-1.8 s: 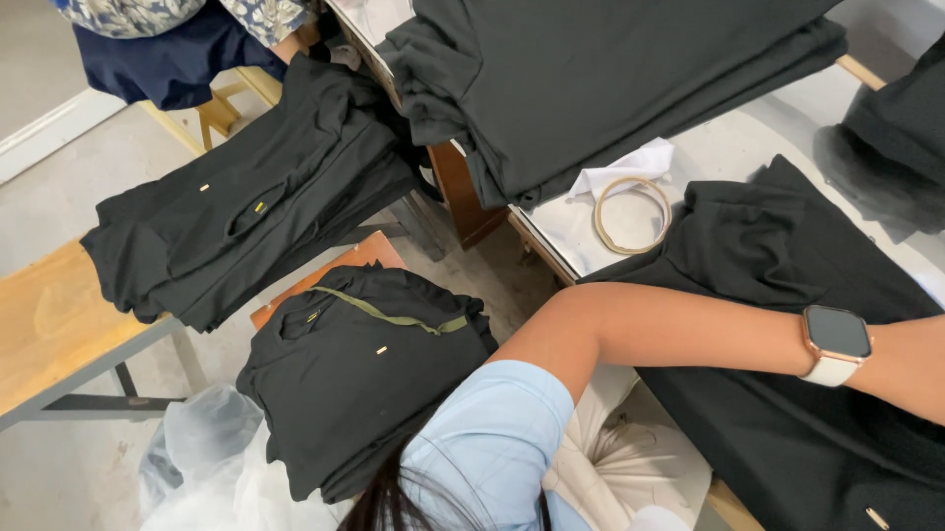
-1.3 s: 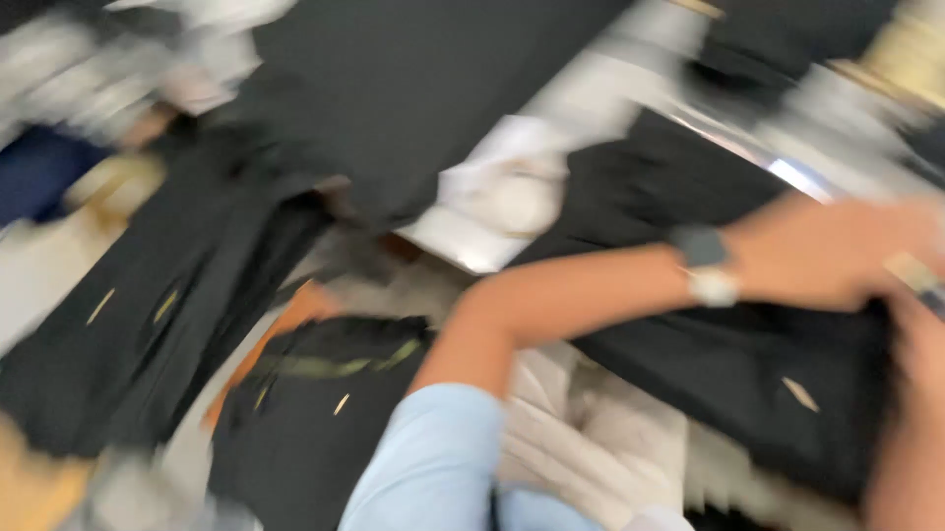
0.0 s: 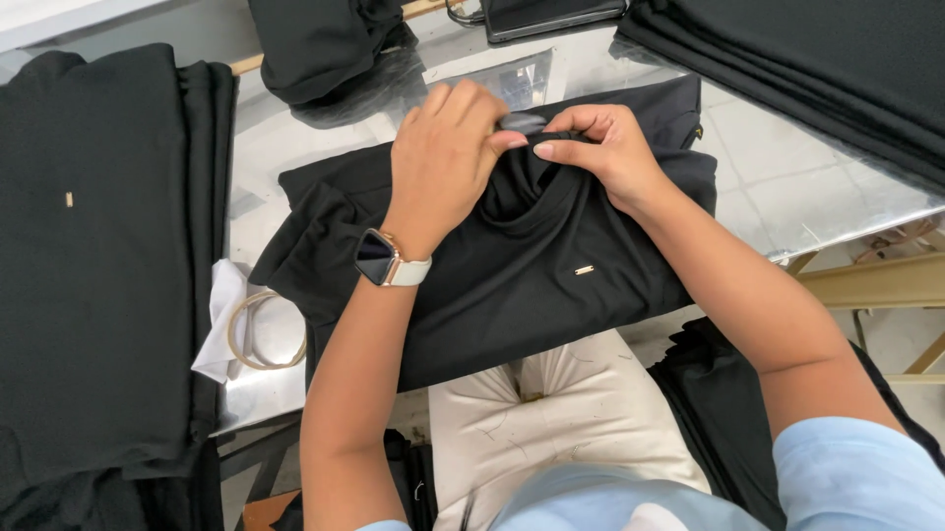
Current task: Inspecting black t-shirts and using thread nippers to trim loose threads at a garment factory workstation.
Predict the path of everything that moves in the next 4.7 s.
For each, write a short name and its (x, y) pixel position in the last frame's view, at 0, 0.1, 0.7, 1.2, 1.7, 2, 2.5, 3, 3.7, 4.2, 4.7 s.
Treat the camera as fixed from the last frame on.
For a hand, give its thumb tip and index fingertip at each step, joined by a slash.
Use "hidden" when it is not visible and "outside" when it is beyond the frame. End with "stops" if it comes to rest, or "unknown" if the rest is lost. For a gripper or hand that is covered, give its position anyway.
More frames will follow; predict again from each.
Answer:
thread nippers: (512, 122) (504, 118) (522, 139) (525, 141) (511, 129) (535, 173) (512, 162) (504, 143) (518, 144) (531, 152) (527, 144)
left hand: (526, 134)/(497, 124) (515, 129)/(493, 118) (529, 146)/(514, 127) (532, 147)/(515, 126) (532, 148)/(512, 120) (516, 145)/(541, 150) (523, 159)/(518, 166) (537, 162)/(510, 124) (522, 151)/(525, 136) (531, 155)/(534, 138) (528, 150)/(532, 132)
right hand: (537, 149)/(543, 145) (537, 148)/(543, 145) (534, 154)/(543, 147) (535, 156)/(545, 148) (536, 156)/(540, 150) (536, 158)/(543, 156) (544, 159)/(551, 148) (543, 157)/(554, 152) (544, 165)/(552, 160) stops

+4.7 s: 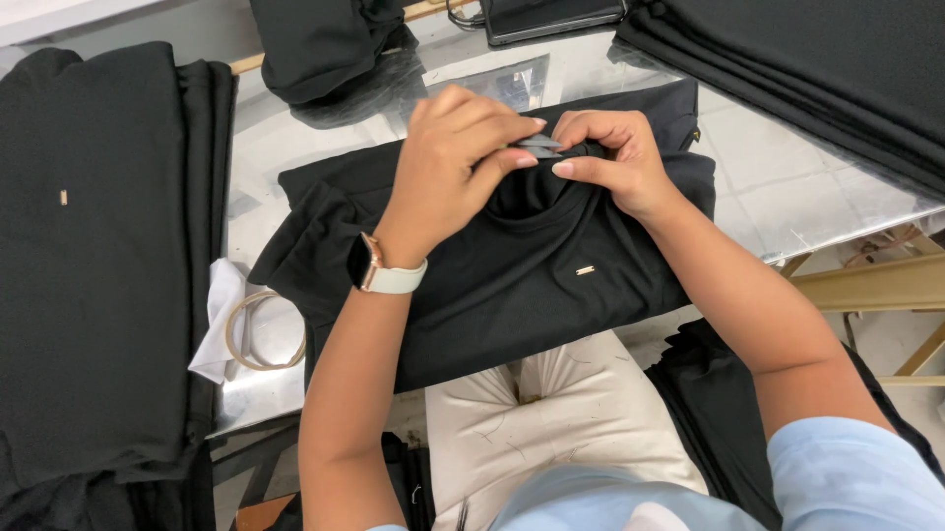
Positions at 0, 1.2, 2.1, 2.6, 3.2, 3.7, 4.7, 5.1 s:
thread nippers: (532, 145) (432, 133) (372, 165) (373, 173) (438, 215) (421, 208) (386, 175) (383, 178)
left hand: (533, 151)/(537, 132) (428, 165)/(424, 138) (394, 207)/(383, 182) (405, 169)/(406, 157) (412, 195)/(445, 195) (395, 200)/(427, 188) (415, 204)/(396, 181) (411, 191)/(406, 174)
right hand: (554, 166)/(562, 163) (637, 89)/(619, 93) (467, 136)/(472, 157) (453, 198)/(467, 184) (456, 185)/(455, 175) (453, 186)/(458, 178) (467, 164)/(472, 158) (470, 172)/(460, 133)

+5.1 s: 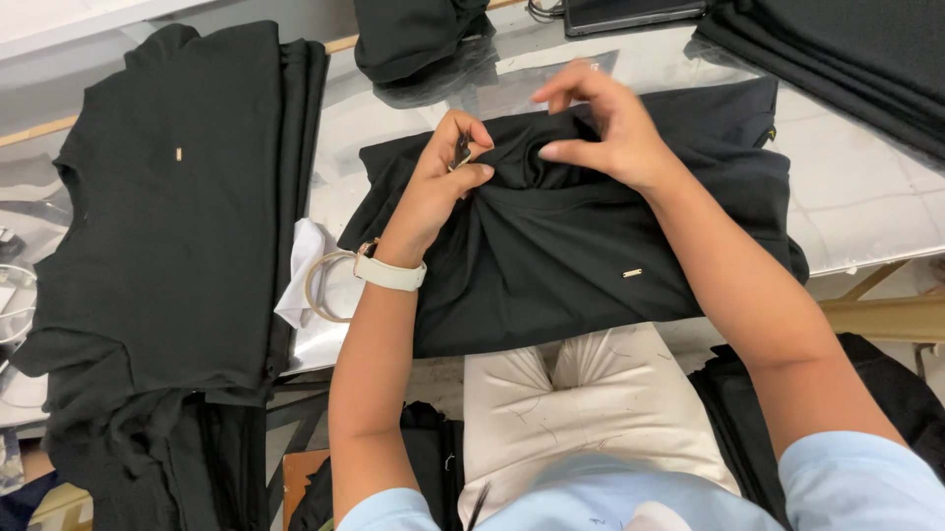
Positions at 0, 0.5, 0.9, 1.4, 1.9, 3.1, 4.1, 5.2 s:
left hand: (486, 167)/(484, 150) (495, 172)/(496, 152) (494, 162)/(491, 148) (485, 162)/(484, 142) (494, 149)/(477, 137) (487, 146)/(465, 156) (491, 155)/(471, 150) (486, 179)/(469, 172)
right hand: (542, 153)/(537, 115) (537, 134)/(540, 147) (523, 160)/(522, 138) (533, 134)/(526, 148) (546, 118)/(545, 131) (509, 170)/(503, 159) (519, 135)/(515, 145) (561, 118)/(571, 122)

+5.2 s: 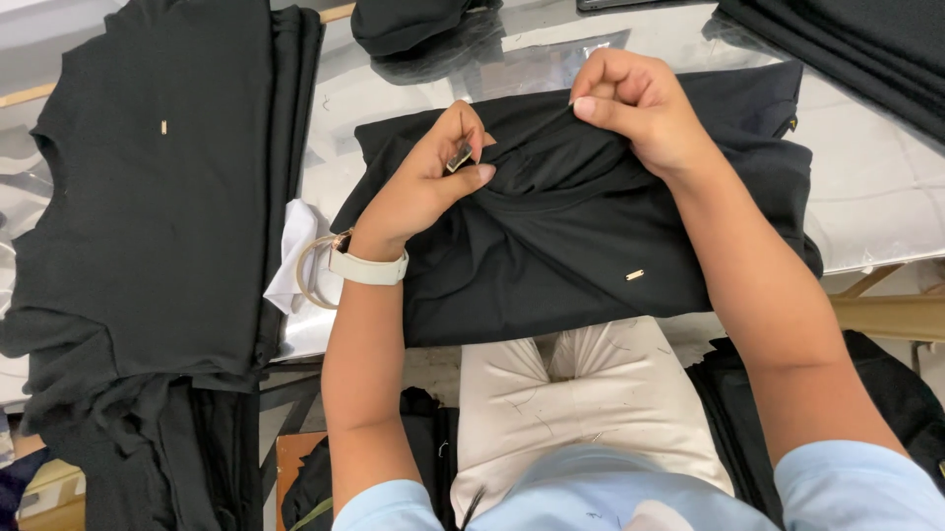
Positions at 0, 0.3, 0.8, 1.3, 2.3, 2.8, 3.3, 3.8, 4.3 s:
black t-shirt: (567, 240) (566, 242) (564, 243) (561, 242) (578, 220) (562, 225) (603, 260) (572, 235) (576, 264)
thread nippers: (461, 156) (460, 162) (475, 156) (489, 165) (456, 55) (704, 221) (530, 223) (530, 221) (526, 275)
left hand: (490, 167)/(472, 159) (485, 173)/(472, 162) (520, 157)/(512, 148) (516, 164)/(510, 156) (459, 72)/(456, 46) (705, 217)/(709, 161) (569, 204)/(566, 155) (542, 220)/(527, 232) (550, 279)/(547, 267)
right hand: (572, 103)/(582, 108) (574, 107)/(585, 110) (565, 112)/(578, 117) (558, 116)/(564, 116) outside (866, 141)/(905, 131) (868, 184)/(846, 125) (701, 205)/(691, 162) (606, 293)/(588, 280)

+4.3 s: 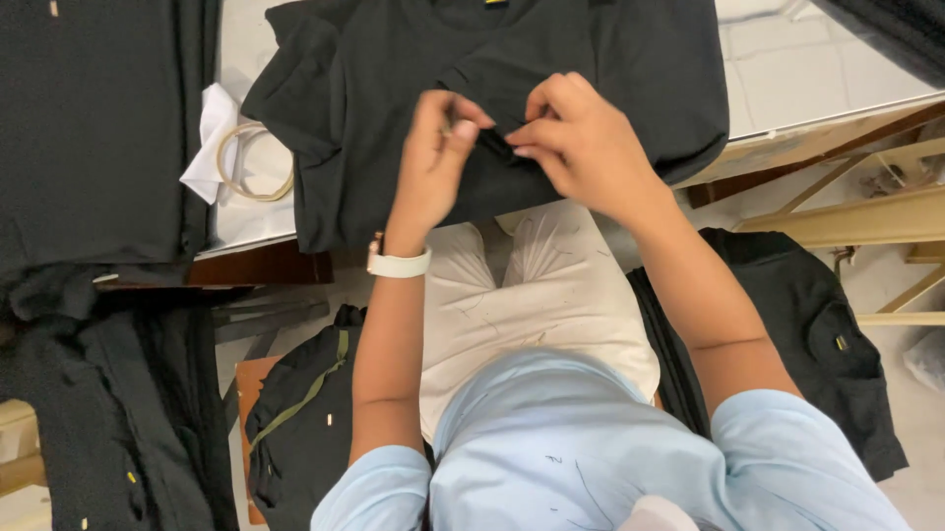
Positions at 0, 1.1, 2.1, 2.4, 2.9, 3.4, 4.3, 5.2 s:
thread nippers: (446, 124) (477, 123) (472, 124) (463, 120) (476, 129) (403, 121) (429, 129) hidden
left hand: (467, 122)/(469, 119) (512, 128)/(485, 136) (514, 123)/(482, 135) (508, 120)/(475, 133) (506, 133)/(482, 139) (433, 106)/(420, 117) (441, 135)/(449, 130) (178, 6)/outside
right hand: (526, 144)/(508, 129) (542, 129)/(534, 116) (566, 97)/(565, 110) (540, 124)/(558, 117) (556, 109)/(568, 112) (597, 103)/(604, 97) (578, 181)/(572, 204) (350, 118)/(364, 49)

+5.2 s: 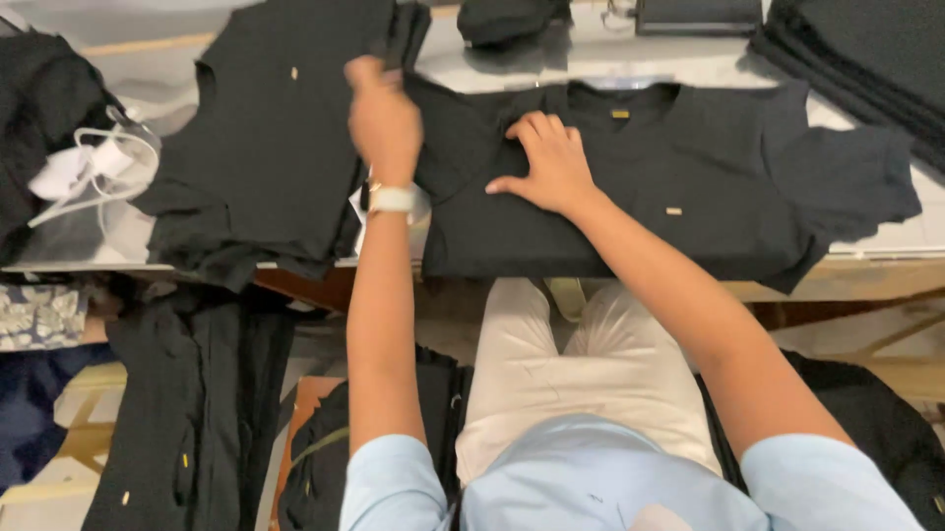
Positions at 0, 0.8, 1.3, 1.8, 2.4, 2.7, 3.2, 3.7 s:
black t-shirt: (620, 192) (621, 171) (622, 159) (615, 171) (616, 176) (611, 178) (617, 177) (619, 175)
thread nippers: hidden (545, 109) (548, 103) (496, 143) (528, 193) (511, 200) (557, 205) (589, 199)
left hand: (394, 85)/(393, 80) (521, 124)/(547, 103) (560, 110)/(577, 100) (519, 137)/(529, 142) (546, 190)/(542, 208) (528, 197)/(544, 207) (574, 206)/(563, 217) (610, 202)/(603, 210)
right hand: (489, 181)/(512, 133) (564, 72)/(554, 58) (598, 211)/(574, 209) (625, 263)/(628, 256) (591, 241)/(593, 219) (601, 235)/(597, 199) (628, 266)/(628, 264) (658, 239)/(649, 247)

